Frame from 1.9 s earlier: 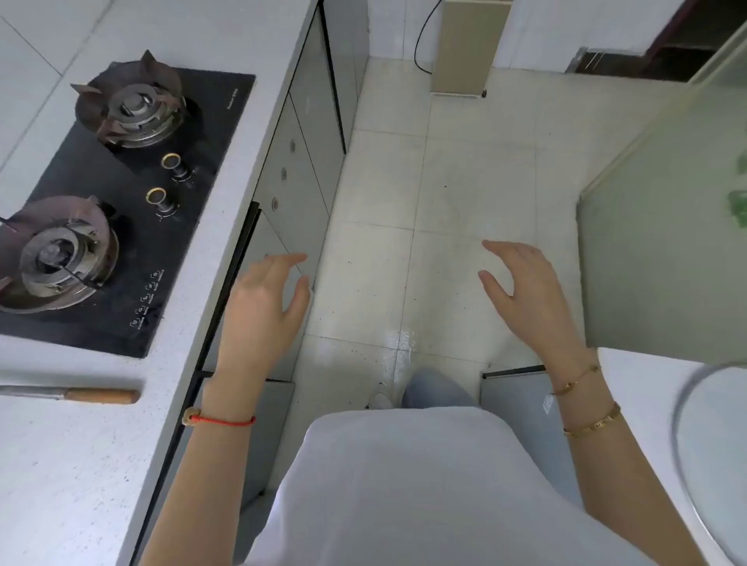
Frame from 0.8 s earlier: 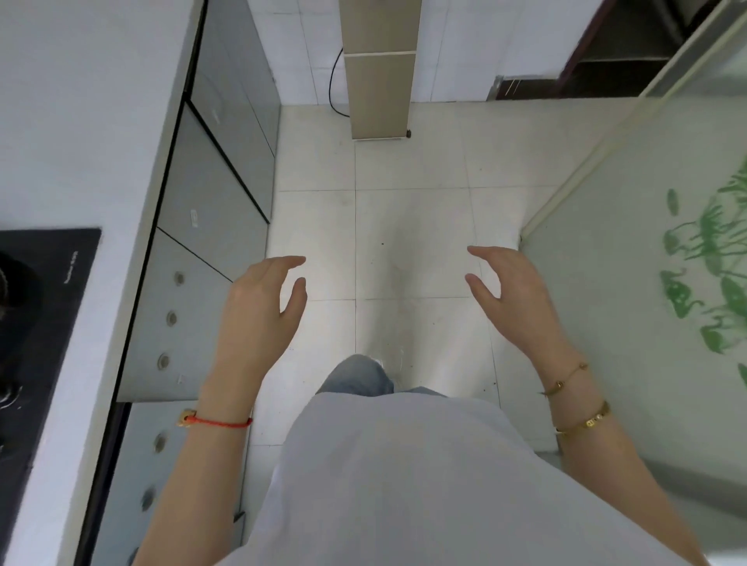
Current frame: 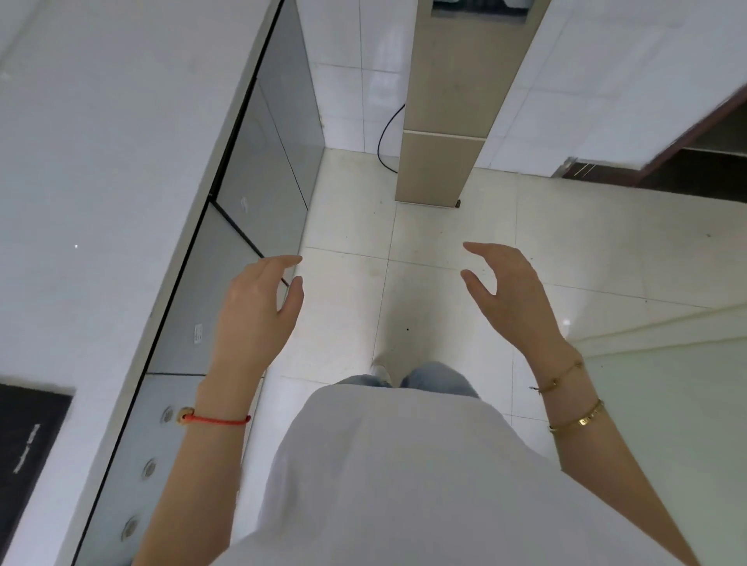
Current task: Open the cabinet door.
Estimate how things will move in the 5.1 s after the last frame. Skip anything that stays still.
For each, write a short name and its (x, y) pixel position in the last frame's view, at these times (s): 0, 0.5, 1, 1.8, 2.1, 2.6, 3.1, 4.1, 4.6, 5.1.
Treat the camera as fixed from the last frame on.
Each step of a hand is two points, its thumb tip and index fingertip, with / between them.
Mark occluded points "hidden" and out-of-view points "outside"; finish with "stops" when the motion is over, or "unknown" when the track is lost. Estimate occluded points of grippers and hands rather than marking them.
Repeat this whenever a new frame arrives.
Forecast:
grey cabinet door with black frame: (201, 301) (201, 301) (201, 301) (201, 301) (201, 301) (201, 301) (201, 301) (201, 301) (229, 290) (248, 295)
left hand: (295, 282)/(297, 262) (338, 149)/(336, 140) (359, 90)/(350, 82) (257, 111)/(244, 111) (248, 113)/(232, 115) (256, 133)/(241, 139) (270, 225)/(257, 228) (214, 214)/(201, 211) (212, 209)/(203, 205) (242, 224)/(236, 217)
right hand: (466, 272)/(467, 246) (480, 140)/(478, 124) (448, 43)/(435, 35) (288, 33)/(269, 30) (259, 38)/(239, 39) (247, 61)/(228, 67) (271, 167)/(257, 169) (253, 201)/(236, 198) (250, 206)/(233, 202) (265, 220)/(248, 215)

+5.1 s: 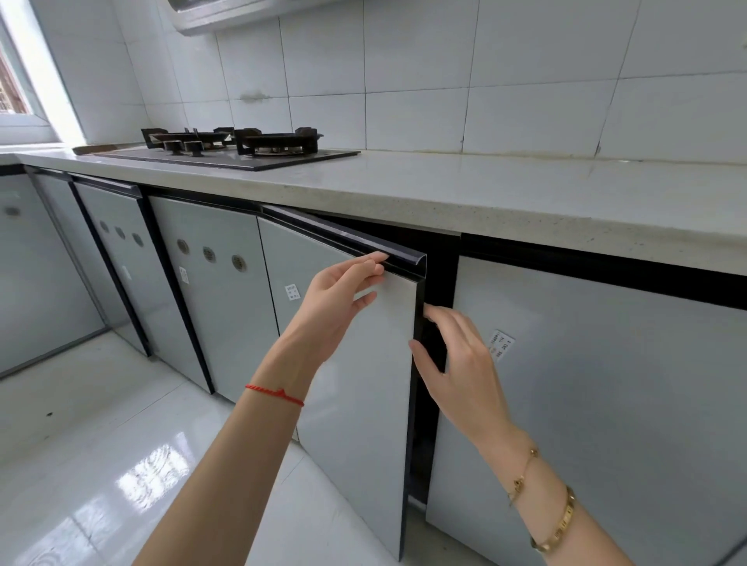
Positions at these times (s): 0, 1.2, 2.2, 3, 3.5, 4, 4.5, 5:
grey cabinet door with black frame: (348, 379) (245, 378) (219, 355) (272, 401) stops
grey cabinet door with black frame: (595, 408) (595, 408) (595, 408) (595, 408) (595, 408) (595, 408) (559, 493) outside
left hand: (375, 263)/(389, 254) (69, 331)/(67, 287) outside (286, 309)/(286, 281) (421, 310)/(425, 280) (442, 335)/(447, 308) (422, 403)/(426, 384) outside/(515, 546)
right hand: (414, 340)/(421, 309) (129, 429)/(132, 363) (18, 410)/(6, 338) (330, 333)/(332, 296) (406, 305)/(415, 268) (440, 305)/(455, 261) (430, 353)/(460, 300) (528, 552)/(610, 491)

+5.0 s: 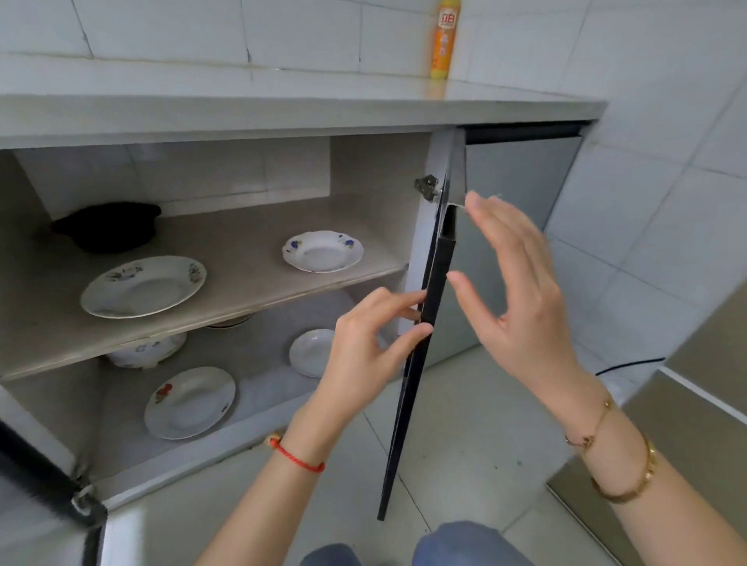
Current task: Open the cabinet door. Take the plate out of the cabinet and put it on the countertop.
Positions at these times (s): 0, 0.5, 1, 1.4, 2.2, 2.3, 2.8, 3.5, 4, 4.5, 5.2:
grey cabinet door with black frame: (430, 321) (489, 308) (499, 305) (500, 304) (506, 309) stops
scalloped white plate with blue flowers: (322, 251) (322, 251) (322, 251) (322, 251) (322, 251) (322, 251) (322, 251) (324, 251) (323, 259) (313, 293) (336, 266)
left hand: (428, 325)/(426, 294) (567, 351)/(568, 293) (626, 331)/(619, 265) (632, 319)/(627, 260) (390, 277)/(392, 247) (345, 279)/(343, 254) (269, 272)/(262, 258) (289, 253)/(278, 261) (287, 268)/(288, 272) (271, 306)/(272, 302) (252, 298)/(242, 296)
right hand: (456, 263)/(476, 204) (617, 275)/(664, 216) (708, 251)/outside (716, 244)/outside (537, 262)/(540, 235) (487, 271)/(487, 247) (367, 258)/(367, 246) (357, 246)/(360, 254) (360, 256)/(364, 265) (359, 291)/(361, 301) (416, 254)/(406, 260)

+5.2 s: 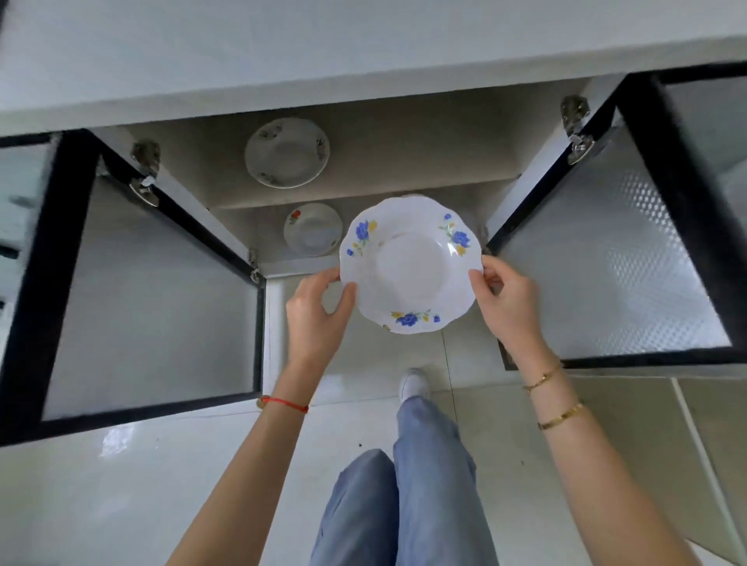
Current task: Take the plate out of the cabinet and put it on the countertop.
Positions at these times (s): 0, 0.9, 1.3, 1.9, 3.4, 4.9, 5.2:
scalloped white plate with blue flowers: (411, 264) (409, 41) outside outside outside stops
left hand: (350, 286)/(346, 276) (197, 88)/(210, 53) outside outside outside outside outside
right hand: (475, 271)/(469, 266) (622, 32)/(605, 71) outside outside outside outside outside

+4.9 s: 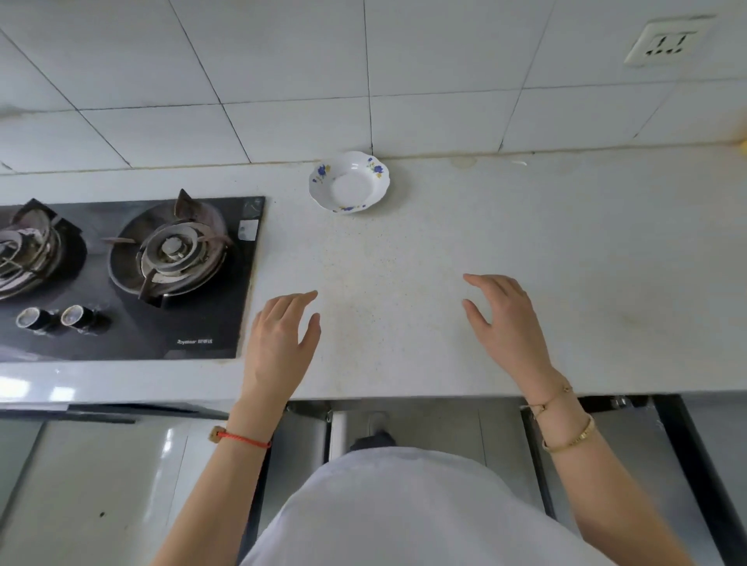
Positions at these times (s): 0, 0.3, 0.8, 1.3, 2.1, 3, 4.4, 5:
round white plate with pink flowers: (388, 409) (388, 409) (388, 409) (388, 409) (388, 409) (378, 357) (393, 421) outside
left hand: (314, 317)/(312, 296) (356, 442)/(351, 413) outside outside (345, 451)/(341, 439) (348, 358)/(338, 349) (361, 429)/(361, 420) outside
right hand: (469, 303)/(469, 278) (533, 415)/(528, 384) outside/(589, 556) outside (437, 428)/(436, 412) (407, 348)/(413, 341) (423, 408)/(423, 400) outside/(506, 563)

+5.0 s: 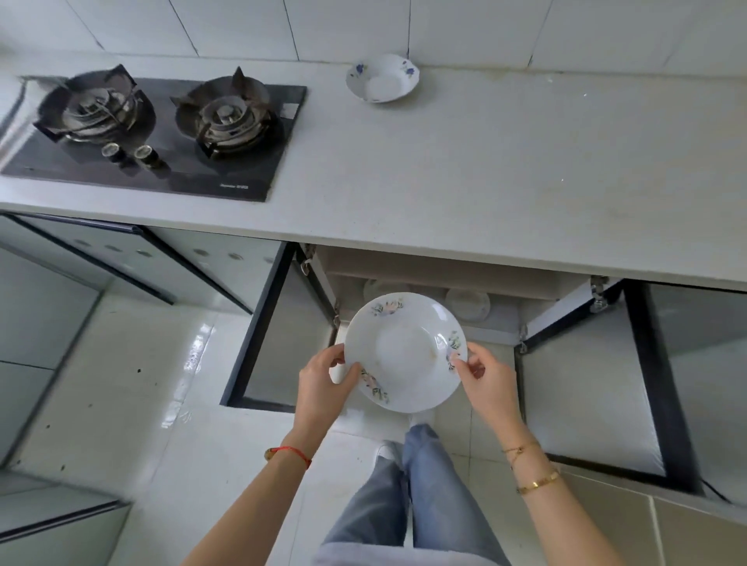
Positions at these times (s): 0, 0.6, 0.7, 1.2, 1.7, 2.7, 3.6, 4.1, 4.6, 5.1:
round white plate with pink flowers: (405, 351) (497, 318) (510, 299) (518, 189) (483, 93) (472, 80) stops
left hand: (359, 366)/(356, 352) (434, 327)/(432, 310) (450, 311)/(448, 293) (466, 199)/(467, 188) (441, 103)/(440, 97) (441, 85)/(440, 85) (428, 55)/(424, 39) (423, 100)/(418, 80) (373, 202)/(370, 176) (306, 353)/(308, 325)
right hand: (455, 360)/(456, 352) (551, 331)/(552, 320) (565, 310)/(565, 301) (567, 197)/(566, 196) (525, 98)/(531, 109) (504, 80)/(505, 81) (532, 66)/(538, 53) (554, 99)/(556, 81) (540, 194)/(543, 171) (494, 360)/(499, 334)

